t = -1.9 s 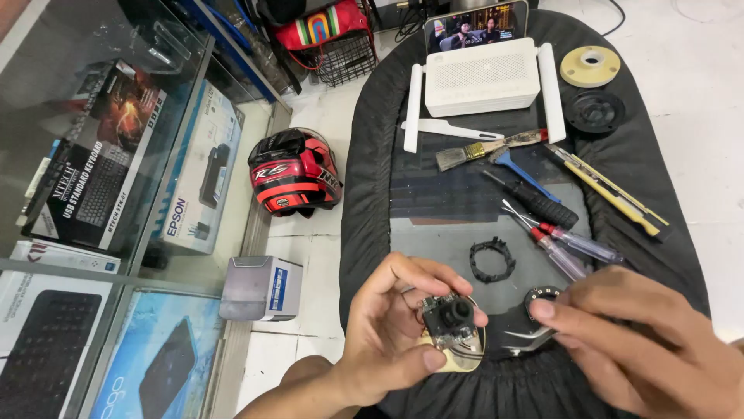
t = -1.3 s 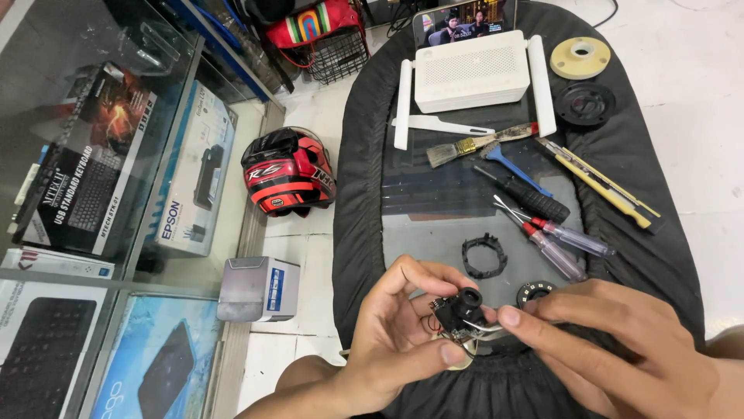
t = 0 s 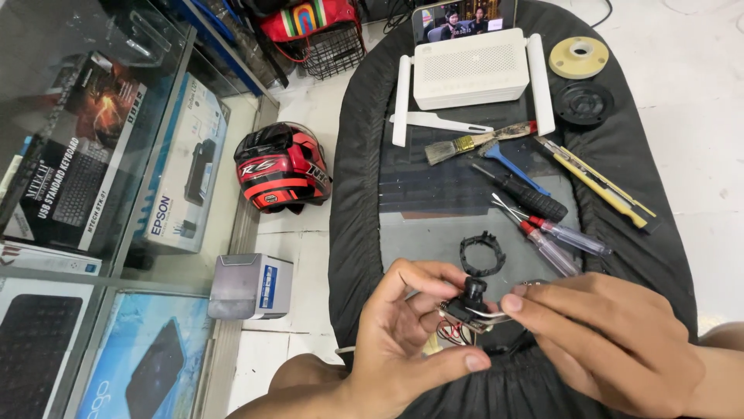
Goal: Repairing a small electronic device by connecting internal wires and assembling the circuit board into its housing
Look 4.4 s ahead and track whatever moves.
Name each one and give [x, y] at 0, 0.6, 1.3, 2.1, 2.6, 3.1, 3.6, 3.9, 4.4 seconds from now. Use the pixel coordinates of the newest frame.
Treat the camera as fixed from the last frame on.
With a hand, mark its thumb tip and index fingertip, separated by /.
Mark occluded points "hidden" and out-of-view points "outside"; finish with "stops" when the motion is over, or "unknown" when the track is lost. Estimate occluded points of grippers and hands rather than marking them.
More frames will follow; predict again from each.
camera circuit board with black lens: [468, 307] [464, 319] [466, 311] [467, 308] [469, 308] [468, 308] [466, 303] [460, 296] [460, 295]
curved metal tweezers: [494, 317] [493, 336] [489, 330] [488, 326] [489, 325] [488, 325] [487, 317] [493, 317] [496, 322]
left hand: [481, 366]/[446, 300] [486, 389]/[432, 300] [482, 353]/[442, 304] [485, 353]/[442, 302] [483, 350]/[443, 302] [481, 348]/[445, 300] [483, 346]/[438, 299] [479, 340]/[433, 291] [479, 333]/[438, 290]
right hand: [541, 325]/[519, 303] [536, 334]/[523, 318] [576, 389]/[517, 323] [552, 355]/[512, 313] [544, 342]/[513, 313] [546, 347]/[511, 311] [537, 322]/[511, 301] [533, 309]/[516, 296] [546, 316]/[513, 300]

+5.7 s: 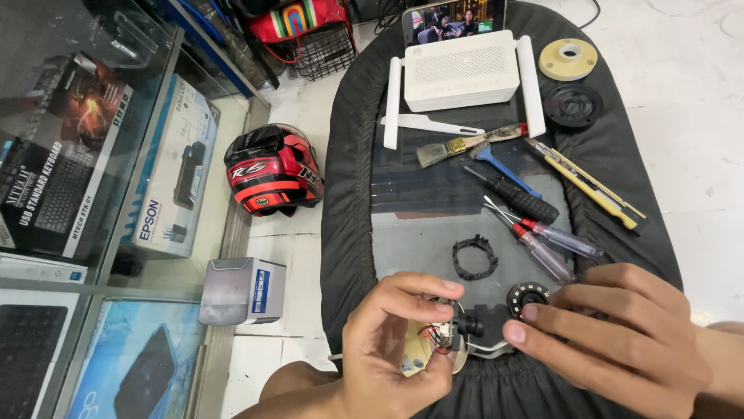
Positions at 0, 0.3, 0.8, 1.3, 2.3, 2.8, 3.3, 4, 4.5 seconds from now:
camera circuit board with black lens: [456, 325] [459, 331] [455, 336] [457, 337] [462, 342] [461, 344] [456, 339] [466, 336] [469, 343]
left hand: [444, 346]/[442, 318] [442, 348]/[449, 329] [449, 345]/[457, 334] [449, 346]/[460, 339] [450, 362]/[472, 339] [450, 362]/[475, 338] [459, 360]/[470, 324] [476, 361]/[474, 314] [480, 373]/[484, 323]
right hand: [542, 334]/[513, 323] [546, 347]/[509, 326] [542, 346]/[506, 329] [541, 345]/[506, 330] [527, 341]/[505, 333] [529, 342]/[508, 332] [541, 329]/[518, 319] [550, 337]/[524, 324] [546, 336]/[508, 324]

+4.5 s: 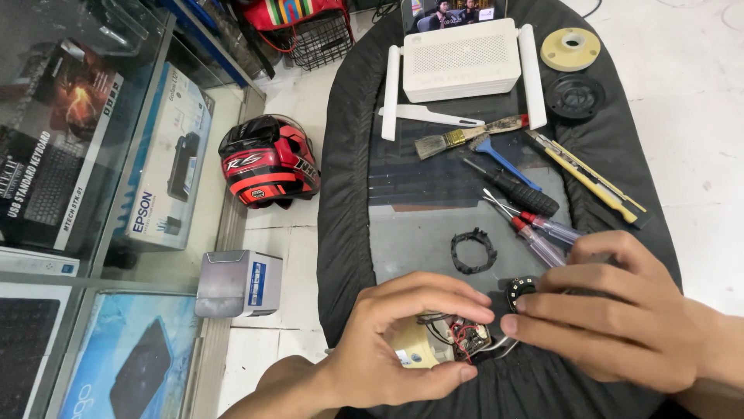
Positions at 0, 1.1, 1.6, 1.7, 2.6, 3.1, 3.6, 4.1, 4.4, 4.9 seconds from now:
camera circuit board with black lens: [470, 338] [477, 350] [477, 353] [478, 354] [478, 361] [474, 353] [466, 335] stops
curved metal tweezers: [503, 346] [509, 347] [506, 356] [507, 356] [509, 365] [507, 355] [498, 329] [492, 322] stops
left hand: [480, 368]/[485, 317] [476, 388]/[490, 333] [465, 387]/[484, 335] [468, 387]/[484, 336] [473, 396]/[487, 341] [473, 395]/[488, 330] [464, 387]/[481, 318] [464, 370]/[476, 315] stops
right hand: [548, 330]/[508, 318] [550, 335]/[507, 340] [544, 344]/[505, 346] [550, 343]/[506, 345] [553, 349]/[505, 347] [534, 343]/[504, 334] [526, 318]/[496, 310] [517, 310]/[489, 306] [520, 312]/[488, 302] [517, 319]/[488, 303]

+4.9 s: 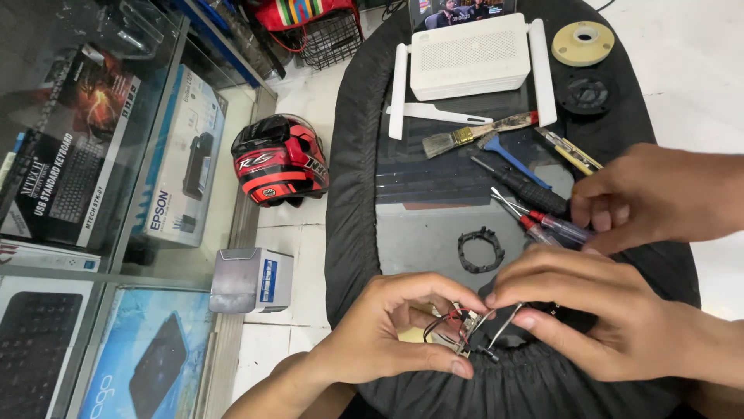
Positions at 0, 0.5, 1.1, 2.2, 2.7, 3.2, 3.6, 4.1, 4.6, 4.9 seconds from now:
camera circuit board with black lens: [468, 329] [464, 323] [460, 314] [470, 317] [477, 314] [478, 311] [453, 286] [445, 291] [455, 304] [457, 304]
curved metal tweezers: [500, 321] [513, 285] [507, 300] [498, 326] [501, 324] [501, 318] [618, 234] [586, 279] [531, 304] [527, 298]
left hand: [469, 373]/[483, 311] [466, 362]/[478, 302] [469, 346]/[470, 293] [461, 337]/[454, 300] [462, 336]/[456, 323] [462, 331]/[447, 321] [442, 309]/[424, 301] [450, 315]/[414, 304] [462, 329]/[455, 292] [461, 328]/[447, 296]
right hand: [522, 318]/[493, 302] [533, 286]/[504, 272] [527, 298]/[505, 286] [523, 323]/[499, 309] [525, 322]/[504, 305] [523, 319]/[507, 303] [618, 256]/[614, 209] [521, 285]/[512, 245] [557, 304]/[533, 288] [540, 315]/[539, 285]

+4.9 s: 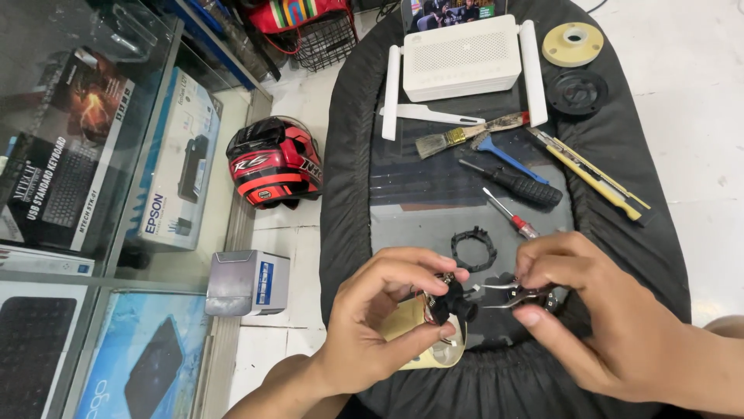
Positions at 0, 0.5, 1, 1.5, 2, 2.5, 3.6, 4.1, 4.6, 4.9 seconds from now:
camera circuit board with black lens: [448, 303] [445, 310] [451, 312] [456, 315] [449, 303] [448, 317] [448, 323] [433, 307] [433, 294] [432, 296]
curved metal tweezers: [517, 296] [514, 300] [513, 299] [505, 302] [511, 300] [508, 311] [505, 306] [495, 296] [490, 301] [487, 303]
left hand: [451, 326]/[438, 295] [450, 359]/[429, 296] [454, 353]/[439, 297] [457, 350]/[445, 300] [432, 313]/[464, 280] [424, 311]/[483, 290] [452, 346]/[456, 292] [444, 321]/[437, 288] [434, 302]/[440, 281] [435, 305]/[435, 283]
right hand: [531, 312]/[529, 283] [522, 308]/[506, 281] [515, 316]/[492, 284] [508, 314]/[482, 296] [518, 312]/[496, 288] [525, 317]/[506, 293] [533, 299]/[519, 288] [515, 294]/[502, 280] [518, 298]/[501, 284] [513, 301]/[494, 287]

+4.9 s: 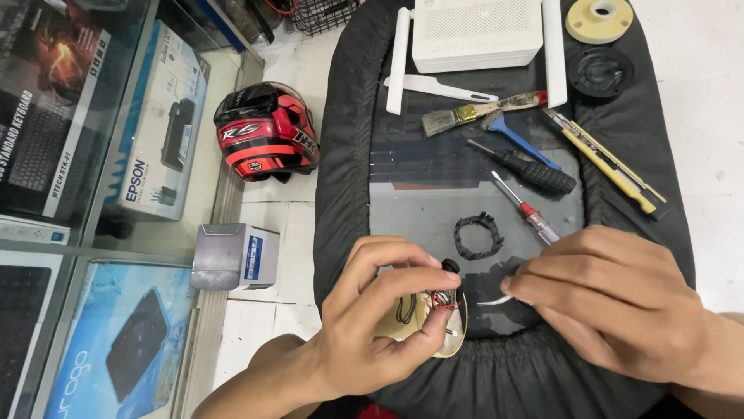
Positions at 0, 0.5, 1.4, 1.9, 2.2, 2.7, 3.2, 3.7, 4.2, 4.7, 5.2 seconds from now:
camera circuit board with black lens: [443, 291] [443, 295] [459, 302] [460, 314] [460, 317] [470, 309] [469, 312] [466, 312] [461, 313] [465, 306] [459, 304]
curved metal tweezers: [500, 299] [496, 310] [504, 336] [501, 331] [499, 328] [499, 346] [495, 334] [498, 335] [506, 335] [516, 327] [518, 325]
left hand: [444, 300]/[448, 278] [446, 303]/[446, 290] [456, 315]/[451, 305] [467, 324]/[462, 308] [472, 331]/[464, 308] [462, 321]/[457, 303] [449, 314]/[452, 312] [447, 321]/[450, 316] [446, 332]/[441, 296] [454, 330]/[440, 285] [448, 328]/[437, 279]
right hand: [529, 298]/[509, 282] [527, 309]/[508, 292] [538, 330]/[523, 318] [526, 322]/[517, 308] [520, 319]/[515, 306] [521, 336]/[516, 324] [516, 321]/[516, 306] [518, 326]/[524, 315] [528, 334]/[533, 317] [536, 335]/[514, 286] [535, 331]/[526, 290]

